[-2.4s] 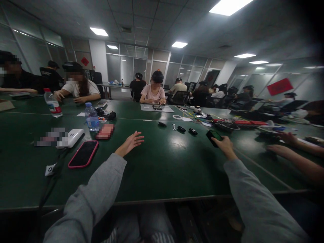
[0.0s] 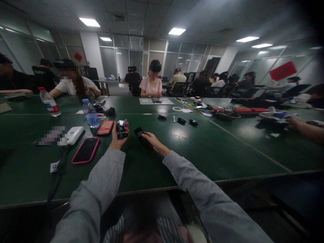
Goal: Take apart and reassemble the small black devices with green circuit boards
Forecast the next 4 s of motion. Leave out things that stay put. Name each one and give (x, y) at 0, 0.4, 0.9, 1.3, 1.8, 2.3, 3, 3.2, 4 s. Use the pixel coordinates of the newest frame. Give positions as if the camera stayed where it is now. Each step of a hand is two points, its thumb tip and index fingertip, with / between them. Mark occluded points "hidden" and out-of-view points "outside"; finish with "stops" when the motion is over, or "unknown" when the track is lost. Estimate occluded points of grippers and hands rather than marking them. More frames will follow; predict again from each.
green circuit board: (122, 129) (121, 129) (121, 127) (131, 125) (145, 123) (140, 126) (142, 128) (151, 127) (235, 131)
black device casing: (140, 134) (135, 139) (136, 141) (136, 141) (136, 141) (136, 141) (139, 136) (150, 134) (230, 136)
right hand: (142, 134)/(141, 133) (140, 138)/(138, 136) (146, 127)/(147, 123) (133, 134)/(134, 118) (140, 127)/(143, 123) (136, 130)/(141, 126) (139, 133)/(143, 128) (149, 131)/(153, 126) (230, 134)/(240, 130)

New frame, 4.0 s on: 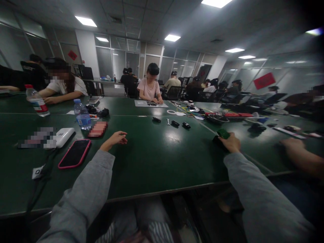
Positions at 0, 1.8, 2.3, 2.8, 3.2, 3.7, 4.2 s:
green circuit board: (223, 134) (227, 138) (226, 142) (221, 139) (157, 128) (130, 135) (132, 137)
black device casing: (219, 140) (222, 142) (222, 144) (218, 142) (154, 131) (128, 138) (135, 134)
left hand: (128, 137)/(127, 135) (128, 138)/(129, 137) (128, 138)/(129, 137) (128, 138)/(129, 136) (137, 135)/(135, 133) (130, 128)/(130, 128) (131, 127)/(136, 130)
right hand: (219, 138)/(228, 134) (224, 141)/(230, 141) (224, 142)/(227, 144) (217, 142)/(221, 141) (156, 132)/(161, 128) (131, 137)/(135, 134) (135, 135)/(139, 132)

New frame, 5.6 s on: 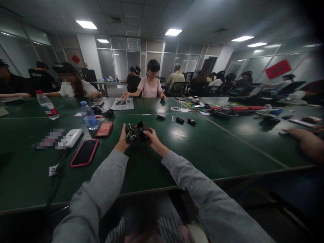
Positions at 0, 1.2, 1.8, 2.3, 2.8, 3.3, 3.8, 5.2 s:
green circuit board: (132, 132) (123, 131) (124, 129) (130, 127) (142, 124) (142, 127) (141, 129) (142, 133)
black device casing: (142, 131) (139, 141) (136, 142) (136, 142) (136, 142) (136, 142) (137, 138) (138, 138)
left hand: (126, 124)/(135, 125) (117, 124)/(122, 122) (118, 120)/(125, 121) (124, 119)/(129, 117) (130, 120)/(134, 115) (136, 138)/(134, 134) (136, 134)/(135, 133) (137, 134)/(136, 133)
right hand: (144, 131)/(148, 128) (142, 136)/(141, 137) (145, 129)/(142, 126) (129, 137)/(132, 121) (138, 128)/(142, 122) (139, 132)/(144, 125) (139, 133)/(143, 127) (141, 137)/(143, 132)

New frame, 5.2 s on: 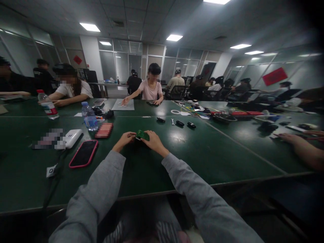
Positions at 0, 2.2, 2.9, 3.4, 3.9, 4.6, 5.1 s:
green circuit board: (143, 136) hidden (152, 128) (138, 135) (138, 137) (137, 138) (134, 137)
black device casing: (140, 140) hidden (150, 131) (138, 138) (142, 137) (141, 137) (140, 134)
left hand: (138, 136)/(136, 135) (135, 137)/(135, 136) (144, 133)/(140, 128) (138, 130)/(136, 129) (139, 129)/(141, 130) (135, 128)/(143, 132) (129, 127)/(140, 130)

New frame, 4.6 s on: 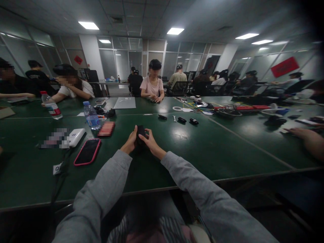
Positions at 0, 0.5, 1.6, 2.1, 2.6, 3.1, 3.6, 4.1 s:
green circuit board: (138, 136) (135, 134) (129, 131) (125, 131) (125, 130) (127, 128) (141, 124) (144, 124)
left hand: (136, 125)/(144, 130) (130, 125)/(141, 127) (120, 124)/(130, 123) (118, 124)/(126, 121) (119, 123)/(128, 120) (118, 121)/(128, 121) (131, 118)/(135, 116) (118, 122)/(120, 120)
right hand: (140, 135)/(144, 130) (139, 135)/(142, 130) (146, 130)/(151, 127) (142, 136)/(140, 134) (141, 136)/(139, 137) (141, 130)/(140, 123) (138, 131)/(144, 117) (140, 128)/(145, 122)

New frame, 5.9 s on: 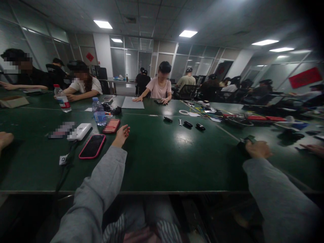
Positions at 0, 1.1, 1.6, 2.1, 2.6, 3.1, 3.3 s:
green circuit board: hidden hidden hidden (232, 132) (145, 132) stops
black device casing: hidden hidden hidden (228, 135) (143, 135) (149, 135) (150, 133)
left hand: (127, 126)/(127, 126) (127, 126)/(127, 126) (127, 127)/(127, 126) (132, 126)/(132, 126) (147, 129)/(143, 127) (145, 126)/(146, 125) (145, 125)/(150, 128)

